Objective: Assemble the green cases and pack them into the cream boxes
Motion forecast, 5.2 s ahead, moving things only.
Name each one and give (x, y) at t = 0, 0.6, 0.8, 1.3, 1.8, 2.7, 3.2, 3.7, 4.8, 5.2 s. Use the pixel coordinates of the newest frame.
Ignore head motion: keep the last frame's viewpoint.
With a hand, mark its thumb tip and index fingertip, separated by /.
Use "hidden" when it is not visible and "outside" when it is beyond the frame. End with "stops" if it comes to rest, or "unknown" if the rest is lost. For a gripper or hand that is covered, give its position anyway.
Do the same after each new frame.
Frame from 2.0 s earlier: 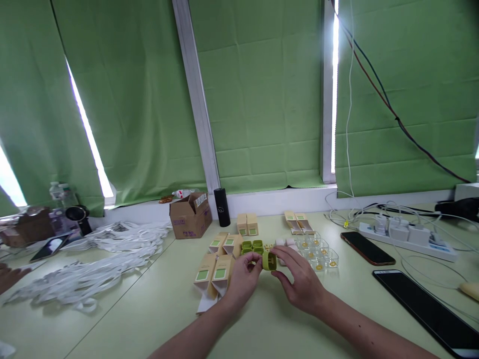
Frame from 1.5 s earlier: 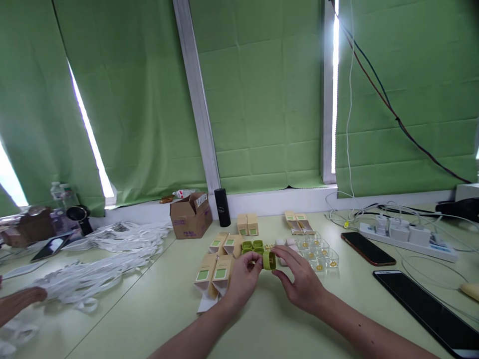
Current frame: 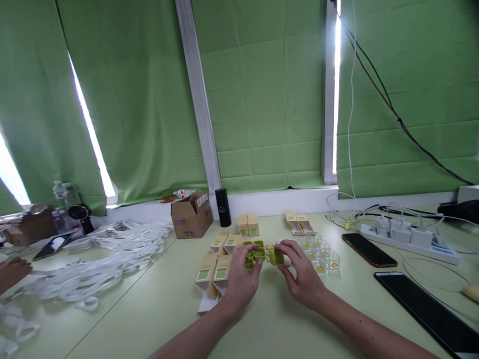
green case cap with ring: (277, 256) (272, 262) (272, 262) (272, 262) (272, 261) (272, 261) (271, 259) (270, 260) (272, 264) (261, 250)
left hand: (261, 259)/(259, 249) (268, 269)/(271, 251) (267, 268)/(270, 251) (266, 268)/(271, 252) (267, 268)/(270, 251) (267, 268)/(270, 251) (266, 263)/(266, 249) (264, 253)/(266, 263) (270, 273)/(275, 254) (265, 257)/(261, 241)
right hand: (284, 264)/(274, 248) (280, 269)/(271, 262) (280, 269)/(270, 262) (279, 269)/(269, 262) (280, 268)/(270, 263) (280, 267)/(270, 263) (282, 269)/(273, 251) (282, 267)/(270, 250) (277, 262)/(272, 255) (289, 245)/(286, 244)

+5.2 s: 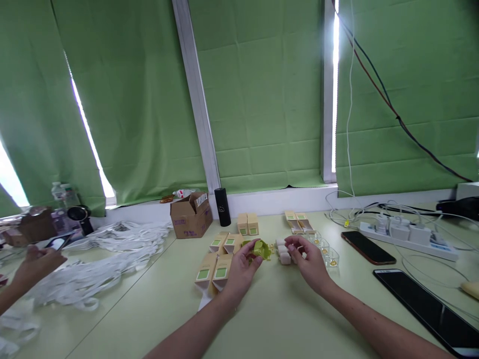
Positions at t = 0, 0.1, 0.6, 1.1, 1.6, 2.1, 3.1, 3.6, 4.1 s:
white case insert: hidden hidden hidden hidden (281, 246) (282, 250) (276, 251) (274, 255) (274, 256)
left hand: (264, 256)/(260, 240) (262, 254)/(259, 239) (258, 250)/(259, 238) (259, 252)/(256, 238) (260, 252)/(256, 239) (262, 251)/(258, 243) (265, 254)/(262, 246) stops
right hand: (289, 244)/(285, 243) (291, 245)/(287, 242) (305, 262)/(297, 253) (302, 258)/(296, 250) (283, 248)/(280, 250) (283, 256)/(282, 245) (276, 255)/(275, 246) (274, 256)/(270, 250) (272, 258)/(269, 253)

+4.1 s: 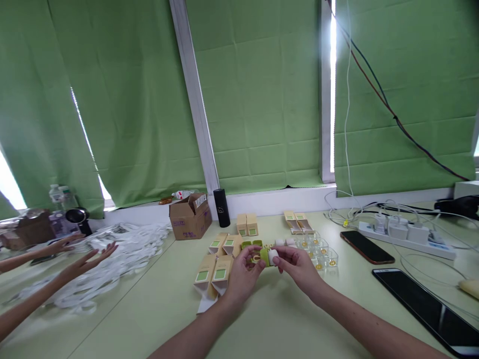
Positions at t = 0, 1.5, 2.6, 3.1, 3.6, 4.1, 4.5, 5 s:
left hand: (268, 259)/(262, 250) (273, 267)/(266, 250) (272, 266)/(274, 251) (274, 262)/(271, 249) (277, 269)/(272, 247) (276, 264)/(272, 251) (275, 263)/(272, 252) (270, 260)/(271, 249)
right hand: (271, 259)/(268, 254) (269, 261)/(274, 261) (276, 269)/(264, 258) stops

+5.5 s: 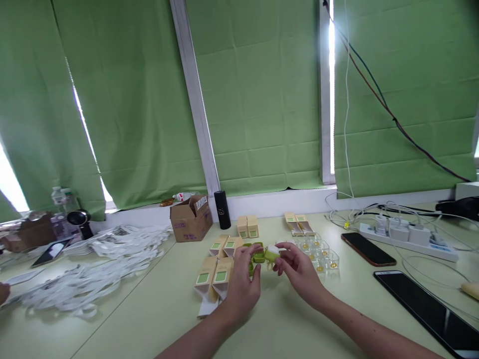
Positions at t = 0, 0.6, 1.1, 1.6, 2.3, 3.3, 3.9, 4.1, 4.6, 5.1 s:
green case cap with ring: (270, 256) (268, 261) (263, 254) (251, 248) (251, 247) (252, 248) (251, 247) (251, 247) (253, 248) (255, 249)
white case insert: (273, 250) (271, 254) (269, 258) (259, 248) (259, 247) (260, 249) (259, 248) (259, 248) (261, 251) (262, 252)
clear plastic case shell: (320, 264) (320, 264) (320, 264) (312, 266) (284, 276) (275, 284) (277, 262) stops
left hand: (260, 263)/(261, 247) (265, 268)/(268, 251) (268, 257)/(265, 253) (254, 248)/(259, 253) (255, 248)/(259, 253) (256, 248)/(259, 255) (255, 248)/(259, 254) (255, 247)/(259, 254) (256, 249)/(258, 255) (259, 250)/(260, 259)
right hand: (275, 257)/(275, 250) (276, 253)/(273, 261) (280, 252)/(275, 260) (308, 253)/(304, 255) (301, 281)/(296, 281) (284, 304)/(270, 269) (275, 277)/(274, 258) (278, 277)/(272, 256) (274, 276)/(267, 250) (270, 270)/(273, 257)

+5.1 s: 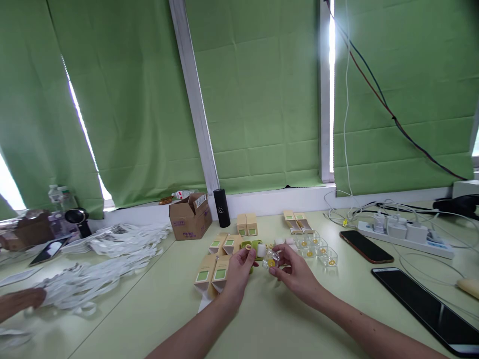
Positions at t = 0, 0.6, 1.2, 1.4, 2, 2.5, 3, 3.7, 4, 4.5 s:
green case cap with ring: (254, 247) (252, 245) (252, 245) (253, 245) (264, 255) (266, 256) (271, 253) (270, 254) (273, 250) (276, 247)
white case insert: (261, 250) (259, 248) (259, 249) (259, 250) (269, 260) (271, 261) (274, 256) (271, 258) (273, 253) (278, 253)
left hand: (258, 248)/(259, 257) (255, 246)/(257, 254) (256, 246)/(256, 254) (257, 247)/(257, 255) (267, 255)/(265, 256) (268, 258)/(266, 258) (273, 264)/(263, 248) (269, 266)/(265, 249) (263, 259)/(260, 246) (259, 252)/(258, 259)
right hand: (269, 268)/(272, 254) (278, 271)/(276, 257) (271, 270)/(270, 254) (271, 266)/(270, 253) (271, 266)/(270, 254) (271, 268)/(270, 255) (275, 260)/(276, 247) (275, 259)/(272, 247) (283, 253)/(276, 247) (286, 249)/(280, 246)

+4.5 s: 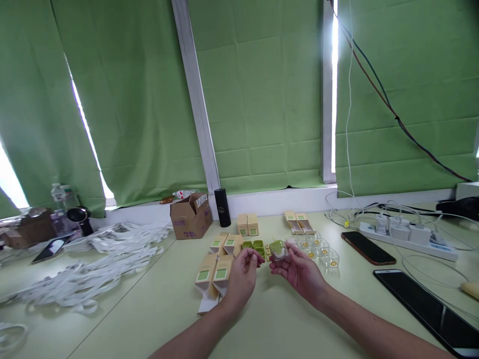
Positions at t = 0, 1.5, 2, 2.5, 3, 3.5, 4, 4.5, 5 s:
green case cap with ring: (277, 247) (270, 267) (274, 271) (281, 280) (282, 282) (281, 283) (281, 283) (281, 283) hidden
clear plastic case shell: (279, 254) (275, 263) (275, 280) (281, 289) (281, 291) (282, 296) stops
cream box with green label: (292, 220) (292, 220) (292, 220) (292, 220) (286, 217) (279, 212) (252, 217) (260, 229) (274, 253)
left hand: (260, 252)/(259, 259) (258, 271)/(270, 261) (278, 284)/(275, 264) (285, 295)/(281, 280) (288, 298)/(281, 272) (261, 247)/(261, 242) (253, 215)/(252, 221) (266, 237)/(258, 224) (261, 258)/(270, 253)
right hand: (287, 250)/(281, 246) (281, 265)/(279, 247) (298, 234)/(290, 230) (293, 229)/(293, 223) unknown

